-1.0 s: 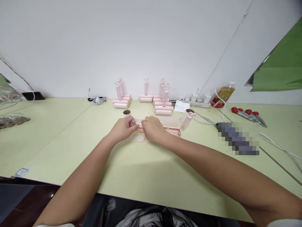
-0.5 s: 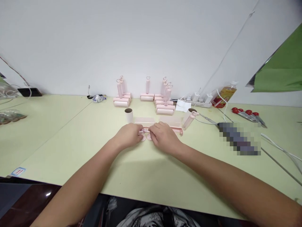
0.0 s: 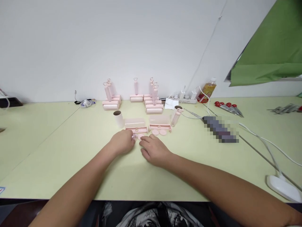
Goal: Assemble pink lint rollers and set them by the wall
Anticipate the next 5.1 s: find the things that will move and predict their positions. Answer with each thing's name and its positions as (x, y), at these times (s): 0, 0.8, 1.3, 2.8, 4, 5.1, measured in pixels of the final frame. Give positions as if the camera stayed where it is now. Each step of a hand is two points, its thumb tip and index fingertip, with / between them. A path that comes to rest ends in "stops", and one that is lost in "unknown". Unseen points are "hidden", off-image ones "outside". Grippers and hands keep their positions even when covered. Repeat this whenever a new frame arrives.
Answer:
translucent pink handle with heart loop: (134, 136) (134, 135) (134, 134) (157, 143) (156, 136) (146, 142)
left hand: (134, 139)/(131, 139) (135, 140)/(131, 141) (135, 137)/(131, 139) (148, 147)/(146, 147) (143, 141)/(138, 137) (145, 145)/(148, 140)
right hand: (143, 149)/(141, 147) (142, 149)/(140, 147) (142, 149)/(141, 147) (150, 144)/(146, 142) (151, 142)/(157, 144) (147, 150)/(152, 151)

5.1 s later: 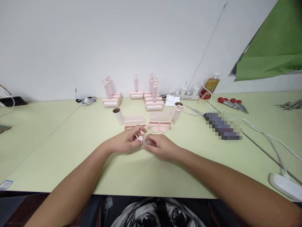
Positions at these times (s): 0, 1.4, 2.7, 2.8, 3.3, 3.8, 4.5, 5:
translucent pink handle with heart loop: (144, 139) (115, 117) (118, 118) (118, 117) (119, 120) stops
left hand: (143, 143)/(146, 137) (118, 119)/(111, 121) (122, 126)/(117, 129) (122, 126)/(117, 129) (123, 131)/(117, 132) (115, 129)/(112, 129) (108, 112)/(108, 115) (114, 96)/(109, 97)
right hand: (145, 147)/(150, 148) (144, 147)/(141, 137) (144, 147)/(140, 142) (144, 147)/(140, 142) (144, 147)/(141, 144) stops

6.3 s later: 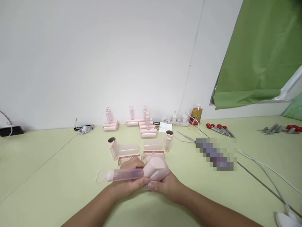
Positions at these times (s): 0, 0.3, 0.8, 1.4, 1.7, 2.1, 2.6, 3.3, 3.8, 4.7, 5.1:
pink roller frame: (129, 158) (129, 158) (129, 158) (131, 156) (131, 155) hidden hidden (129, 143) stops
translucent pink handle with heart loop: (114, 150) (114, 150) (114, 150) (114, 150) (114, 150) (114, 150) (114, 150) (114, 150) (114, 145) (115, 138) (115, 138)
clear plastic roller cover: (129, 150) (129, 150) (129, 150) (130, 149) (130, 148) hidden hidden (129, 139) stops
white adhesive paper roll: (113, 145) (113, 145) (113, 145) (113, 145) (113, 145) (113, 145) (113, 145) (113, 145) (113, 142) (115, 135) (115, 135)
pink lint roller frame: (153, 168) (152, 165) (152, 168) (160, 155) (161, 155) (162, 155) (162, 154) (163, 153) (163, 153) (159, 153) (153, 159)
translucent pink handle with heart loop: (125, 175) (127, 166) (127, 171) (144, 144) (145, 144) (146, 142) (146, 141) (147, 141) (147, 141) (144, 142) (133, 152)
clear plastic roller cover: (160, 173) (158, 169) (157, 171) (165, 162) (166, 162) (167, 161) (167, 161) (168, 160) (167, 160) (164, 160) (159, 165)
left hand: (148, 178)/(146, 172) (147, 175)/(147, 169) (149, 177)/(147, 169) (142, 159)/(138, 146) (141, 154)/(138, 143) (142, 144)/(139, 136) (140, 150)/(138, 137) (122, 160)/(116, 153) (120, 148)/(112, 148) (119, 145)/(112, 139) (136, 174)/(142, 175)
right hand: (149, 186)/(144, 176) (150, 183)/(144, 167) (150, 186)/(143, 170) (160, 165)/(155, 156) (160, 164)/(156, 156) (161, 164)/(156, 156) (161, 164)/(156, 155) (161, 164)/(156, 154) (161, 163)/(157, 154) (160, 165)/(156, 157) (151, 170)/(151, 161)

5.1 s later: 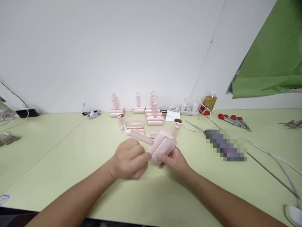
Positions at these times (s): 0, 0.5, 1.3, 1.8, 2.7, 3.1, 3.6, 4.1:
pink lint roller frame: (160, 145) (145, 149) (112, 121) (117, 121) (157, 147) (155, 170) (152, 165) (142, 162)
translucent pink handle with heart loop: (140, 137) (134, 146) (107, 127) (111, 129) (145, 151) (141, 189) (149, 191) (134, 187)
clear plastic roller cover: (165, 151) (152, 151) (131, 141) (130, 138) (131, 140) stops
white adhesive paper roll: hidden hidden (116, 113) (121, 115) (164, 145) (156, 159) (153, 156) (146, 152)
left hand: (143, 157)/(149, 159) (130, 149)/(133, 145) (116, 129)/(112, 129) (119, 131)/(117, 130) (147, 155)/(142, 155) (151, 154)/(147, 151) (149, 153)/(140, 150) (142, 148)/(133, 145)
right hand: (156, 155)/(156, 147) (149, 156)/(149, 147) (136, 146)/(137, 140) (136, 141)/(137, 137) (157, 142)/(158, 137) (148, 163)/(147, 153) (148, 158)/(147, 155) (140, 153)/(141, 151)

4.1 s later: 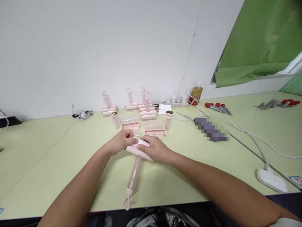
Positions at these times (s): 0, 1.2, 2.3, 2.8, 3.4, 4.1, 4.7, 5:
pink lint roller frame: (140, 153) (147, 155) (146, 159) stops
translucent pink handle with heart loop: (134, 176) (160, 173) (162, 177) stops
white adhesive paper roll: (142, 144) (151, 134) (147, 143) (148, 138) (153, 129) stops
pink round end cap: hidden (143, 130) (137, 143) (133, 136) (140, 145) (139, 145) (136, 148) (134, 150)
pink round end cap: hidden hidden hidden hidden hidden (145, 141) (140, 144) (133, 142)
left hand: (138, 141)/(130, 140) (146, 148)/(144, 149) (137, 146)/(141, 142) (133, 134)/(138, 132) (151, 142)/(150, 142) (148, 143)/(152, 141) (147, 141)/(148, 137) (137, 145)/(137, 140)
right hand: (137, 146)/(137, 145) (148, 136)/(149, 130) (145, 149)/(143, 142) (146, 142)/(143, 135) (154, 128)/(147, 127) (154, 131)/(146, 126) (151, 134)/(147, 129) (152, 133)/(150, 128)

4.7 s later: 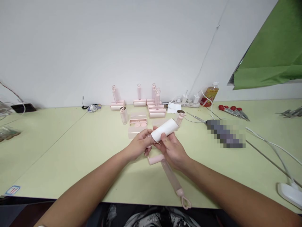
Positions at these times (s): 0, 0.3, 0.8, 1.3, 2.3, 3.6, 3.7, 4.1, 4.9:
pink lint roller frame: (158, 158) (158, 158) (158, 158) (158, 158) (159, 151) (160, 144) (158, 145) (145, 145) (142, 141)
translucent pink handle with heart loop: (172, 178) (172, 178) (172, 178) (172, 178) (161, 174) (143, 135) (136, 128) (136, 137) (131, 136)
white adhesive paper roll: (165, 130) (165, 130) (164, 131) (145, 137) (122, 127) stops
pink round end cap: (144, 146) (142, 147) (140, 149) stops
pink round end cap: (149, 142) (142, 139) (146, 149) (146, 149) (146, 149) (146, 149) (146, 149) (146, 149) (143, 146)
left hand: (157, 140)/(157, 136) (144, 142)/(145, 138) (143, 148)/(141, 143) (148, 137)/(147, 124) (124, 119)/(117, 117) (149, 138)/(143, 137) (143, 130)/(139, 131) (136, 143)/(134, 143) (132, 141)/(129, 140)
right hand: (162, 133)/(157, 127) (163, 132)/(160, 127) (158, 136)/(159, 130) (151, 146)/(149, 131) (157, 152)/(164, 153) (156, 140)/(153, 137) (154, 143)/(154, 142) (155, 141)/(153, 142) (144, 166)/(139, 157)

